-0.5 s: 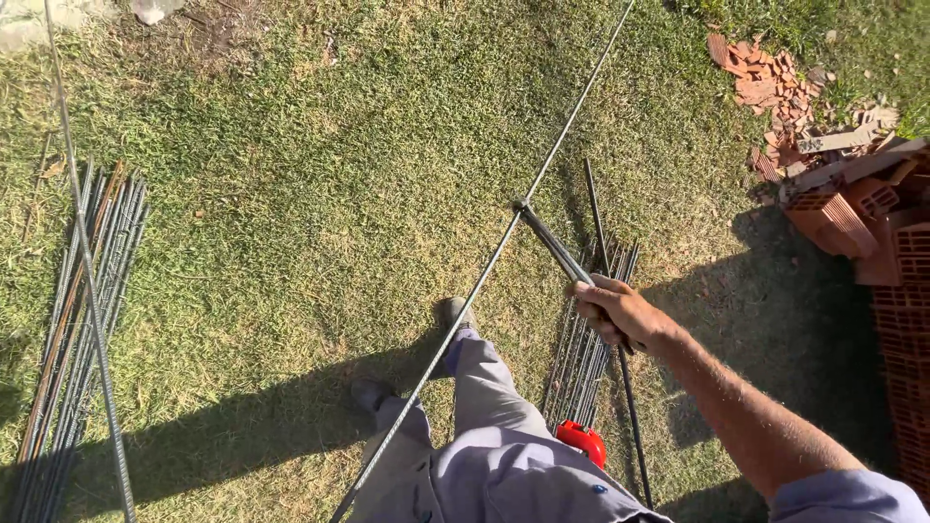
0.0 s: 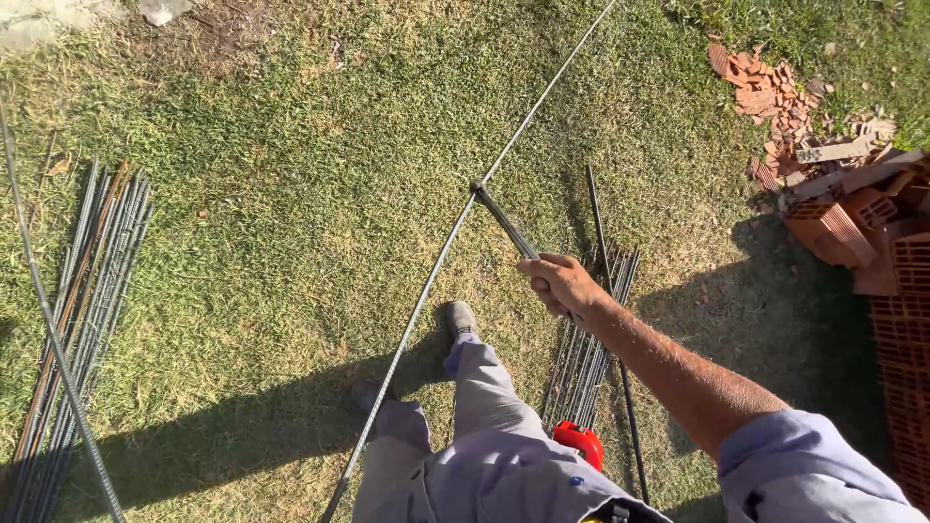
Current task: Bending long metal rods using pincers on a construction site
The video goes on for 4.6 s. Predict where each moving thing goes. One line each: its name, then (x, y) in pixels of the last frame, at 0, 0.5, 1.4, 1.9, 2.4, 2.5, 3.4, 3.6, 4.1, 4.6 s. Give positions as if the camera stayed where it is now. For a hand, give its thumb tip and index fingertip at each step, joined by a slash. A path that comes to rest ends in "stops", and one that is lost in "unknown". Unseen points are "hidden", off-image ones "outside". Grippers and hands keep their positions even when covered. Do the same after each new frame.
long-handled steel pincers: (526, 250) (534, 260) (486, 477) outside outside outside outside outside outside outside
long bent steel rebar rod: (360, 443) outside outside outside outside outside outside outside outside outside
right hand: (527, 264)/(527, 273) (541, 290)/(529, 289) outside/(483, 507) outside outside outside outside outside outside outside

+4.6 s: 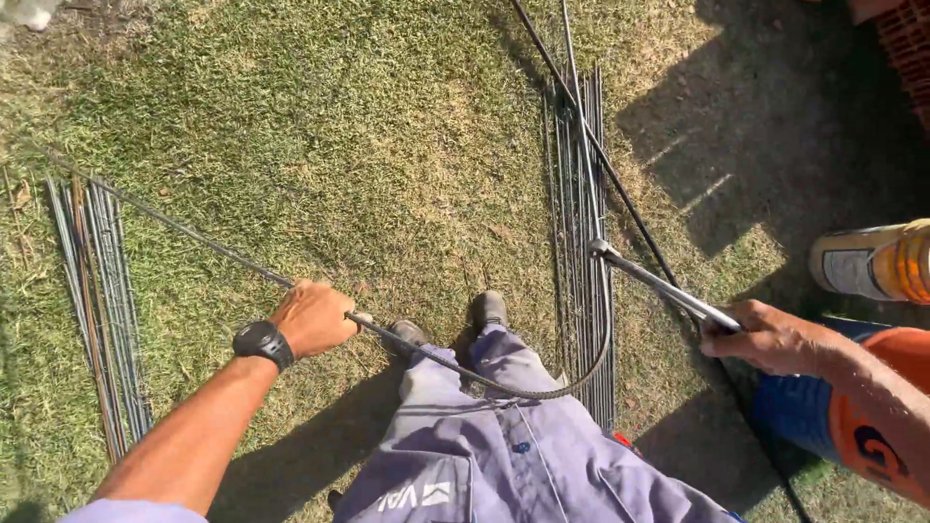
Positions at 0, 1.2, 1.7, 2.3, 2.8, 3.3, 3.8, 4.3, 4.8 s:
long-handled steel pincers: (680, 298) (762, 475) (720, 488) (821, 486) (837, 484) (852, 483) (869, 481) (854, 478) (788, 483)
long bent steel rebar rod: (570, 389) (735, 381) (815, 378) (921, 381) (656, 323) (861, 300) outside outside (895, 377)
left hand: (349, 315)/(332, 331) (504, 340)/(483, 348) (556, 352)/(538, 344) (524, 356)/(492, 344) (551, 305)/(503, 305) (548, 297)/(520, 289) (517, 324)/(475, 327) (486, 336)/(439, 344) (442, 387)/(403, 398)
right hand: (704, 350)/(714, 354) outside (677, 510)/(683, 515) (770, 503)/(779, 505) unknown

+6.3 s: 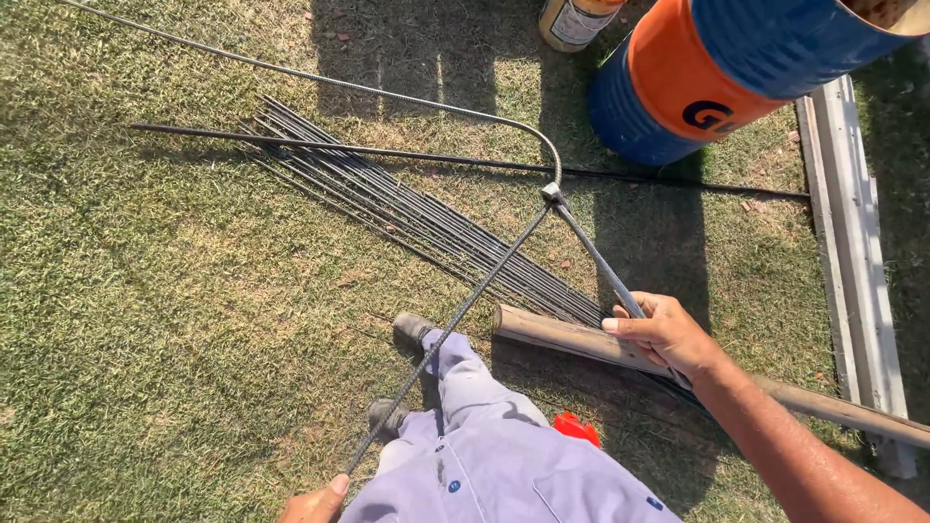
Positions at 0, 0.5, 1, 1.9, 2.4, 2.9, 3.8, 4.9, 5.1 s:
long-handled steel pincers: (612, 279) (559, 348) (580, 341) (665, 281) (608, 333) (611, 357) (645, 360) (666, 456) (674, 462)
long bent steel rebar rod: (551, 145) (505, 213) (513, 204) (571, 184) (520, 252) (513, 270) (550, 268) (558, 360) (568, 364)
right hand: (605, 328)/(632, 328) (548, 392)/(570, 394) (577, 393)/(610, 381) (672, 320)/(690, 313) (617, 375)/(644, 361) (620, 404)/(648, 386) (655, 394)/(664, 386) (679, 482)/(668, 472) (680, 496)/(703, 484)

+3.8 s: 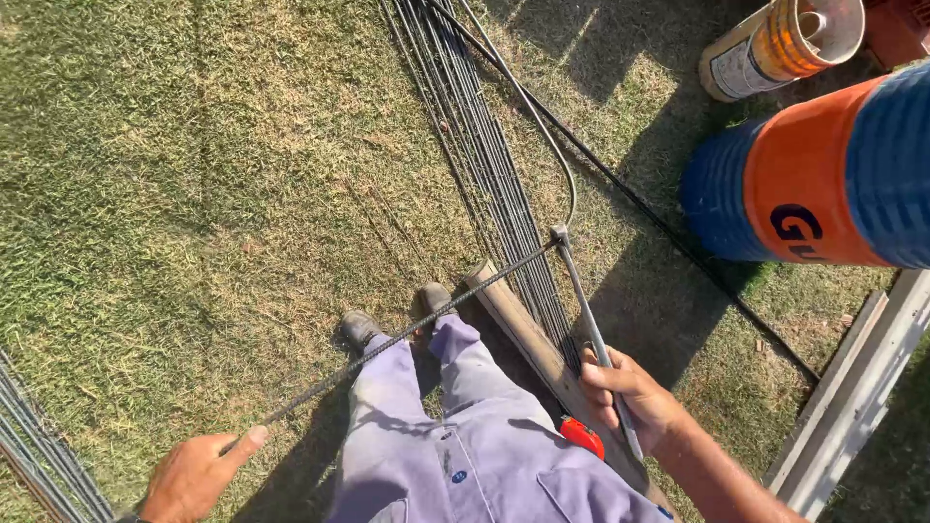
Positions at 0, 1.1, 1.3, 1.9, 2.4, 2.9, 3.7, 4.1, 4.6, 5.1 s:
long-handled steel pincers: (596, 336) (553, 420) (556, 429) (465, 422) (492, 436) (567, 416) (547, 425) (459, 444) (368, 454) (417, 448)
long bent steel rebar rod: (573, 192) (519, 261) (525, 271) (434, 272) (454, 272) (499, 263) (475, 269) (378, 299) (290, 331) (332, 325)
left hand: (261, 427)/(217, 471) (247, 498)/outside (251, 496)/outside outside outside (252, 515)/outside (275, 521)/outside outside outside outside
right hand: (582, 370)/(595, 373) (547, 450)/(542, 439) (538, 464)/(568, 470) (457, 470)/(474, 455) (479, 484)/(503, 470) (567, 469)/(577, 451) (544, 476)/(556, 459) (464, 499)/(475, 480) (384, 504)/(388, 486) (434, 499)/(440, 481)

